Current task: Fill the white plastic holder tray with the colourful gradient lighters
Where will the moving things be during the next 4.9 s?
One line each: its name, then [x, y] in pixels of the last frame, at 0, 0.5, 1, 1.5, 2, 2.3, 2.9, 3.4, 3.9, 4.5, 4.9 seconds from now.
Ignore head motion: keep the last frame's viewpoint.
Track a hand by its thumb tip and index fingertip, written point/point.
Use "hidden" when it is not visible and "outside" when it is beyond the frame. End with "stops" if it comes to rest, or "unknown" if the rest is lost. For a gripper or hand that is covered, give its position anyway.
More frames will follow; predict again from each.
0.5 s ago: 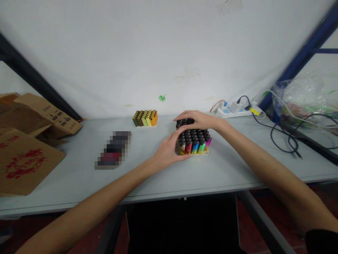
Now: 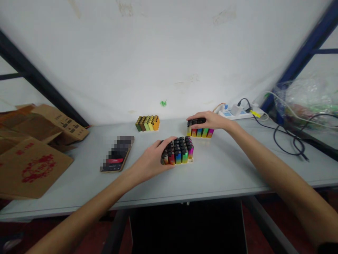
full tray of gradient lighters: [178, 152] [170, 130] [174, 122] stops
white plastic holder tray: [200, 134] [202, 144] [192, 155] [192, 149] [197, 137] [195, 137] [193, 140] [194, 141] stops
bunch of gradient lighters: [200, 128] [202, 138] [191, 148] [189, 143] [203, 132] [203, 133] [203, 138] [204, 140] stops
left hand: [172, 164]/[176, 138] [168, 141]/[166, 121] [169, 133]/[166, 113] [183, 156]/[180, 139] [196, 140]/[191, 126] [197, 132]/[192, 126] [194, 132]/[190, 132] [194, 130]/[192, 134] stops
right hand: [192, 128]/[186, 121] [194, 143]/[186, 134] [183, 159]/[172, 141] [177, 150]/[175, 138] [193, 118]/[193, 123] [194, 119]/[192, 126] [193, 122]/[192, 130] [193, 121]/[199, 131] [197, 122]/[202, 126] [201, 123]/[199, 124] [198, 123]/[196, 127]

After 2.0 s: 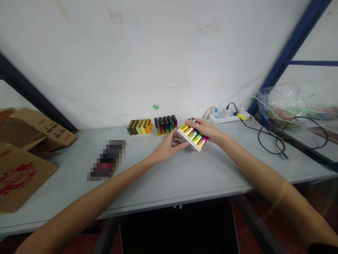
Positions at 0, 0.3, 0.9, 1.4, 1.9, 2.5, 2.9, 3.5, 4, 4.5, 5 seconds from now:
bunch of gradient lighters: [194, 135] [195, 136] [195, 141] stops
left hand: [188, 143]/[183, 129] [189, 135]/[184, 129] [186, 135]/[183, 135] [187, 133]/[184, 137] [188, 133]/[185, 137] [188, 134]/[185, 137] [188, 134]/[184, 137] [189, 134]/[184, 136] stops
right hand: [184, 122]/[185, 126] [186, 123]/[184, 130] [185, 125]/[185, 133] [185, 125]/[192, 134] [189, 125]/[194, 129] [193, 126]/[191, 127] [190, 127]/[188, 130] [190, 124]/[187, 130] [186, 127]/[184, 128] [186, 129]/[184, 130] [186, 128]/[187, 131]

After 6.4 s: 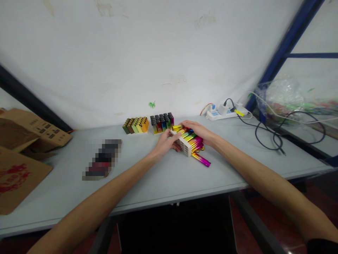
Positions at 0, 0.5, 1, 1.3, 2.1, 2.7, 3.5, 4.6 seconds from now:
white plastic holder tray: [183, 144] [182, 145] [181, 150] [181, 150] [180, 151] [182, 151] [184, 150] [185, 146]
bunch of gradient lighters: [192, 140] [187, 138] [183, 146] [183, 146] [180, 144] [182, 144] [184, 145] [190, 137]
left hand: [183, 132]/[178, 133] [180, 137]/[177, 131] [177, 149]/[171, 141] [173, 149]/[169, 145] [168, 147]/[167, 143] [174, 146]/[170, 145] [179, 151]/[176, 131] [186, 153]/[186, 130]
right hand: [181, 124]/[183, 128] [174, 125]/[174, 130] [166, 141]/[168, 146] [165, 142]/[168, 147] [173, 138]/[167, 131] [170, 142]/[163, 132] [169, 137]/[172, 134] [180, 127]/[179, 132]

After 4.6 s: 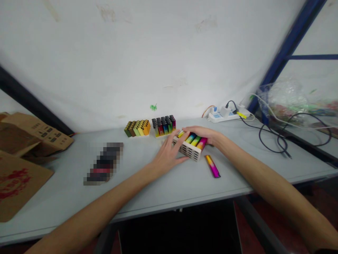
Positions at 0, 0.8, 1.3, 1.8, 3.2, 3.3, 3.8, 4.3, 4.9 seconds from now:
white plastic holder tray: [187, 149] [188, 151] [185, 153] [184, 153] [183, 152] [183, 152] [183, 151] [181, 150] [181, 149]
bunch of gradient lighters: [193, 140] [194, 141] [194, 145] [194, 146] [194, 145] [193, 145] [197, 145] stops
left hand: [189, 157]/[189, 133] [182, 156]/[196, 142] [182, 155]/[193, 144] [181, 156]/[193, 144] [181, 157]/[191, 143] [180, 157]/[190, 143] [179, 156]/[187, 141] [178, 155]/[186, 140] [180, 155]/[185, 138]
right hand: [182, 130]/[181, 135] [182, 129]/[181, 134] [180, 131]/[178, 135] [182, 131]/[178, 136] [184, 129]/[189, 138] [184, 129]/[187, 137] [176, 128]/[175, 141] unknown

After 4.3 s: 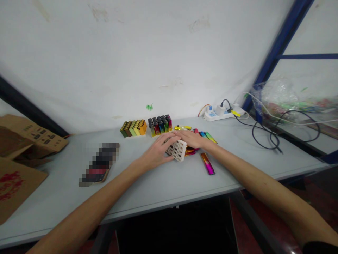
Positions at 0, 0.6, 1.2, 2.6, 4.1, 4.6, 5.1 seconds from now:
white plastic holder tray: [177, 149] [177, 148] [174, 149] [176, 147] [151, 138] [155, 139] [156, 140]
bunch of gradient lighters: [193, 143] [194, 142] [194, 142] [195, 144] [183, 141] [188, 140] [188, 140]
gold-green gradient lighter: hidden hidden hidden [190, 160] [190, 160] [198, 157] [192, 153]
left hand: [174, 154]/[181, 139] [176, 154]/[180, 137] [175, 156]/[179, 139] [173, 153]/[183, 138] [153, 129]/[150, 132] [157, 131]/[153, 135] [158, 132]/[154, 135]

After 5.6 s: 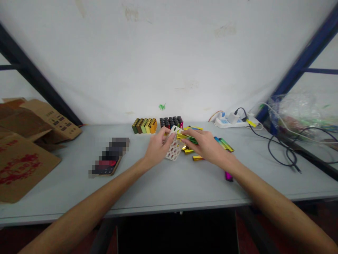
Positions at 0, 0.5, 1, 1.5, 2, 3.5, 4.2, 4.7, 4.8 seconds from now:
full tray of gradient lighters: [172, 123] [172, 123] [172, 123] [172, 123] [172, 123] [174, 125] [176, 127] stops
white plastic holder tray: [174, 143] [173, 141] [173, 141] [170, 134] [159, 139] [156, 144] stops
bunch of gradient lighters: [203, 145] [203, 145] [203, 145] [203, 145] [203, 145] [211, 147] [210, 148] stops
gold-green gradient lighter: [187, 138] [185, 140] [186, 139] [194, 133] hidden hidden hidden hidden hidden
left hand: [176, 134]/[172, 137] [174, 133]/[170, 137] [175, 131]/[170, 135] [173, 131]/[168, 128] [156, 140]/[162, 139] [177, 132]/[178, 118] [172, 137]/[174, 110] [173, 137]/[178, 118] [175, 137]/[179, 117]
right hand: [182, 141]/[181, 137] [180, 141]/[181, 140] [181, 139]/[182, 136] [195, 134]/[190, 132] [180, 150]/[178, 140] [189, 147]/[186, 142] [190, 129]/[192, 129] [188, 127]/[189, 118] [185, 128]/[185, 115]

